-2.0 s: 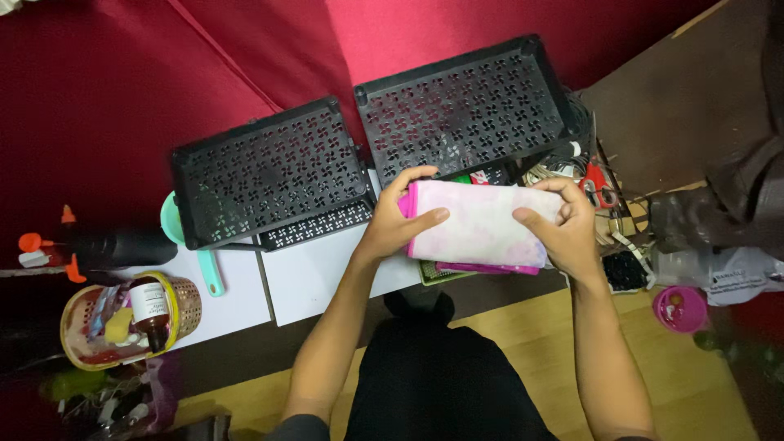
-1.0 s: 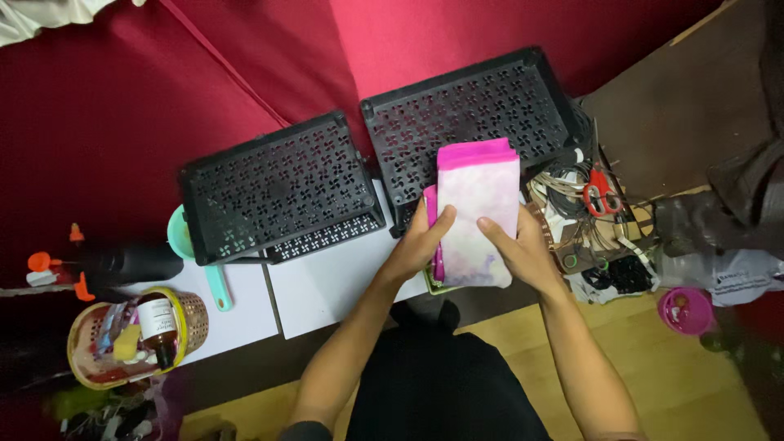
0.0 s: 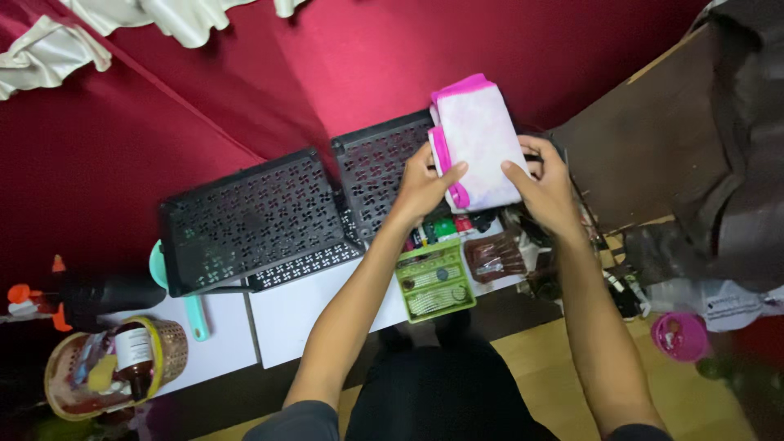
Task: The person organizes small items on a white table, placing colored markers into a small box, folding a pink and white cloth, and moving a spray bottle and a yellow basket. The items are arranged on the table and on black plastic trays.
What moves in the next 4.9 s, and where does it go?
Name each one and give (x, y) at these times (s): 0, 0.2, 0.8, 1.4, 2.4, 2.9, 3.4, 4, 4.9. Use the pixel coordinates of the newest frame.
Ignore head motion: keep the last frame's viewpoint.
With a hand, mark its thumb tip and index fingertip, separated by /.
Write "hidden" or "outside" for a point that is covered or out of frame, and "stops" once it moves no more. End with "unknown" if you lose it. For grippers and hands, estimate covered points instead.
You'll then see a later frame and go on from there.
folded pink and white cloth: (478, 145) (498, 127) (496, 139) (499, 137) (498, 139) (487, 142) stops
left hand: (464, 166)/(456, 142) (489, 143)/(469, 125) (487, 155)/(462, 136) (484, 150)/(462, 126) (503, 155)/(479, 113) (464, 166)/(458, 145) (432, 263)/(430, 245) (375, 310)/(359, 279) (321, 333)/(313, 307)
right hand: (505, 166)/(515, 141) (525, 144)/(539, 121) (520, 156)/(534, 128) (535, 173)/(543, 133) (517, 169)/(526, 125) (521, 178)/(523, 161) (454, 258)/(450, 237) (389, 310)/(386, 287) (341, 332)/(335, 313)

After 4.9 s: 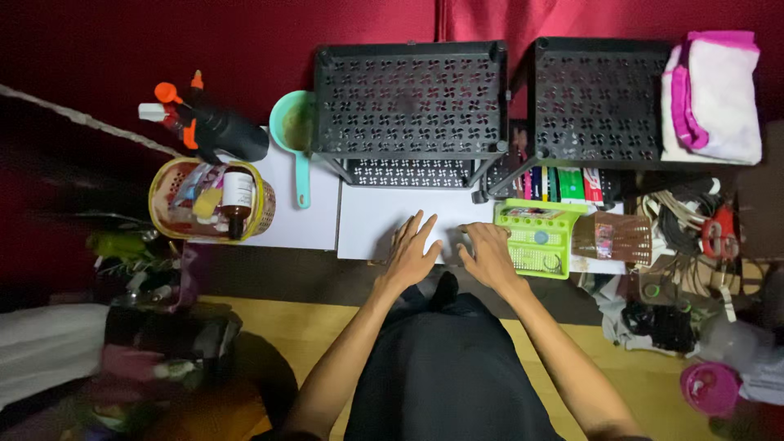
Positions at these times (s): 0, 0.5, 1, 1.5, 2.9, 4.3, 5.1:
black and orange pump sprayer: (223, 131) (223, 131) (223, 131) (223, 131) (223, 131) (188, 99) (248, 52)
left hand: (438, 243)/(433, 216) (426, 234)/(417, 211) (379, 228)/(372, 206) (288, 217)/(281, 199) (225, 165)/(202, 146) (205, 145)/(202, 139) (257, 125)/(241, 107)
right hand: (461, 248)/(460, 229) (457, 243)/(455, 225) (409, 234)/(407, 218) (319, 238)/(317, 223) (258, 180)/(256, 160) (251, 143)/(248, 119) (291, 119)/(334, 52)

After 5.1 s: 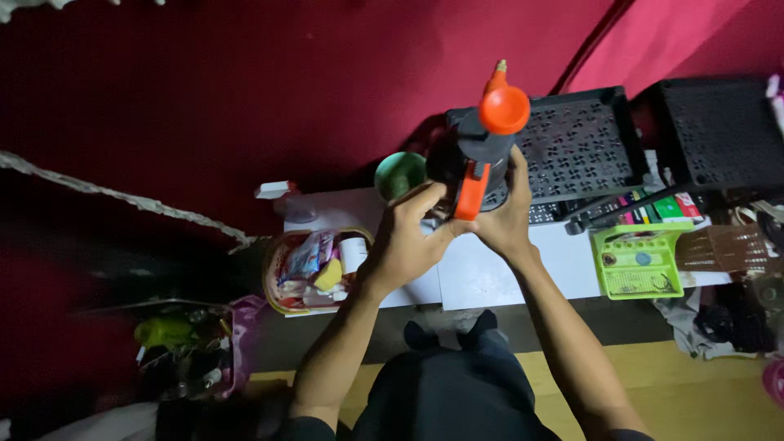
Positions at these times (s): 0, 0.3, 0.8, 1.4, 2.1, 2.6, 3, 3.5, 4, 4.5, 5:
black and orange pump sprayer: (475, 159) (523, 140) (504, 111) (497, 94) (471, 99) stops
clear spray bottle with white trigger head: (289, 203) (289, 203) (289, 203) (289, 203) (289, 203) (289, 203) (289, 203) (286, 220) (303, 218) (311, 209) (327, 184)
left hand: (478, 225)/(453, 209) (488, 191)/(482, 158) (470, 156)/(452, 117) (454, 152)/(442, 107) (450, 158)/(430, 126) (403, 209)/(391, 186) (325, 241)/(305, 229) (287, 237)/(255, 215) (291, 219)/(284, 206) (296, 214)/(284, 198) (304, 195)/(299, 184)
right hand: (450, 204)/(503, 140) (487, 189)/(537, 128) (491, 159)/(507, 89) (483, 147)/(495, 79) (504, 144)/(512, 118) (450, 217)/(445, 204) (355, 252)/(349, 234) (321, 244)/(313, 229) (312, 238)/(306, 208) (305, 218)/(300, 192) (324, 200)/(334, 172)

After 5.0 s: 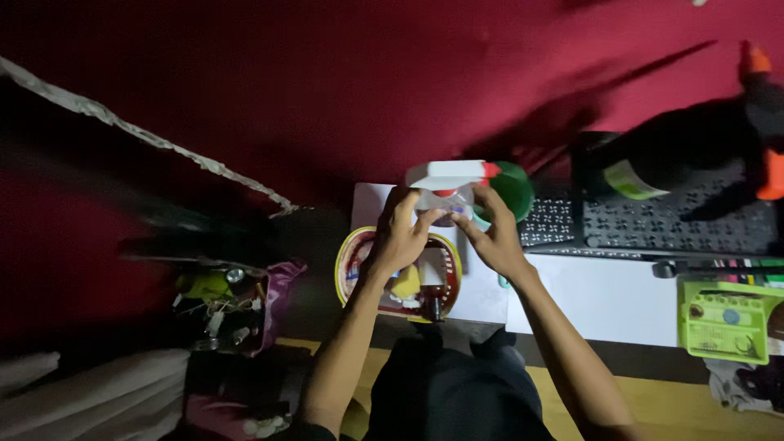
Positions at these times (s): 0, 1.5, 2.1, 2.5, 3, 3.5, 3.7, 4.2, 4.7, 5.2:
black and orange pump sprayer: (692, 149) (692, 149) (692, 149) (692, 149) (692, 149) (692, 149) (692, 149) (692, 149) (692, 149) (663, 141)
clear spray bottle with white trigger head: (445, 196) (586, 203) (581, 199) (589, 204) (609, 206) (609, 213) (611, 213) (610, 213) (602, 211) (603, 220)
left hand: (438, 210)/(427, 194) (585, 225)/(583, 198) (577, 219)/(577, 191) (579, 222)/(580, 192) (623, 220)/(613, 191) (627, 226)/(618, 205) (631, 227)/(619, 202) (624, 228)/(615, 201) (579, 208)/(592, 174) (580, 189)/(574, 149)
right hand: (455, 218)/(468, 190) (605, 224)/(613, 196) (599, 219)/(612, 191) (627, 211)/(637, 187) (646, 193)/(648, 186) (643, 187)/(648, 173) (639, 189)/(646, 172) (635, 193)/(641, 178) (648, 188)/(665, 163) (623, 185)/(626, 159)

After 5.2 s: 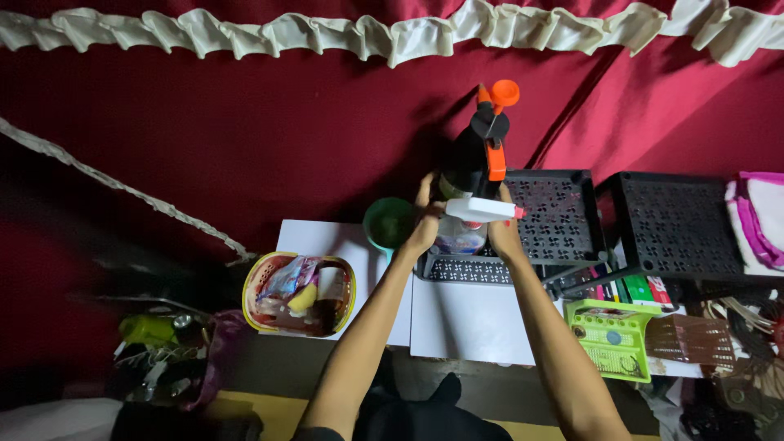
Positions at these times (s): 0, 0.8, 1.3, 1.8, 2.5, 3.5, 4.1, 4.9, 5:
black and orange pump sprayer: (477, 153) (476, 156) (480, 170) stops
clear spray bottle with white trigger head: (466, 229) (466, 229) (471, 230) (477, 245) stops
yellow-rimmed basket of supplies: (299, 294) (299, 294) (299, 294) (299, 294) (299, 294) (308, 312) (327, 323) (496, 366) (510, 361)
amber pump bottle with white label: (330, 292) (330, 292) (330, 292) (330, 292) (330, 292) (345, 316) (376, 328) (542, 368) (550, 364)
left hand: (444, 203)/(439, 170) (437, 210)/(437, 185) (451, 242)/(447, 218) (444, 261)/(431, 227) (330, 314)/(323, 292) (254, 300)/(259, 288) (260, 290)/(266, 286) (419, 323)/(423, 314) (432, 321)/(437, 314)
right hand: (489, 201)/(492, 179) (505, 216)/(500, 196) (486, 246)/(495, 229) (488, 273)/(498, 260) (359, 324)/(362, 304) (354, 327)/(360, 317) (394, 342)/(396, 332) (574, 386)/(572, 371) (582, 380)/(582, 364)

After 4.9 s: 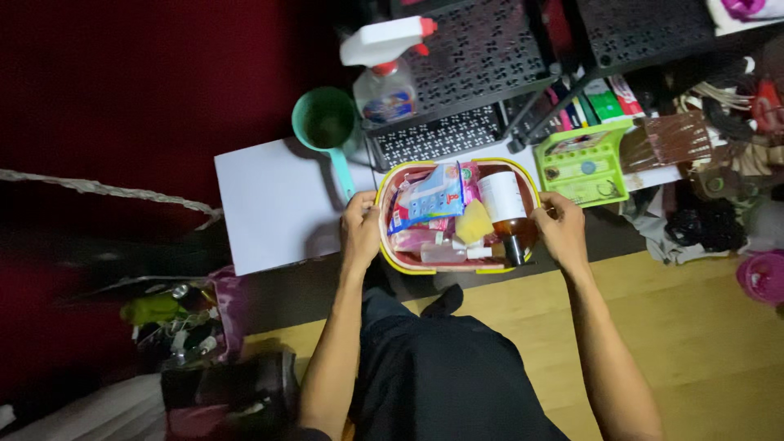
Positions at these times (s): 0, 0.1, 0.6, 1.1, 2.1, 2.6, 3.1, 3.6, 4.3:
yellow-rimmed basket of supplies: (457, 217) (469, 210) (480, 189) (484, 185) stops
amber pump bottle with white label: (506, 208) (515, 203) (518, 180) (520, 177) (516, 173) (518, 176) (483, 142) (470, 60) (444, 47)
left hand: (374, 205)/(377, 196) (390, 200)/(394, 193) (416, 192)/(418, 187) (424, 189)/(423, 188) (489, 191)/(485, 160) (509, 194)/(522, 155) (500, 157)/(470, 112) (473, 80)/(443, 48) (452, 61)/(424, 35)
right hand: (537, 212)/(534, 201) (545, 205)/(544, 192) (548, 181)/(547, 166) (548, 177)/(547, 161) (515, 197)/(536, 163) (532, 184)/(541, 168) (509, 156)/(508, 129) (485, 83)/(487, 41) (467, 55)/(468, 36)

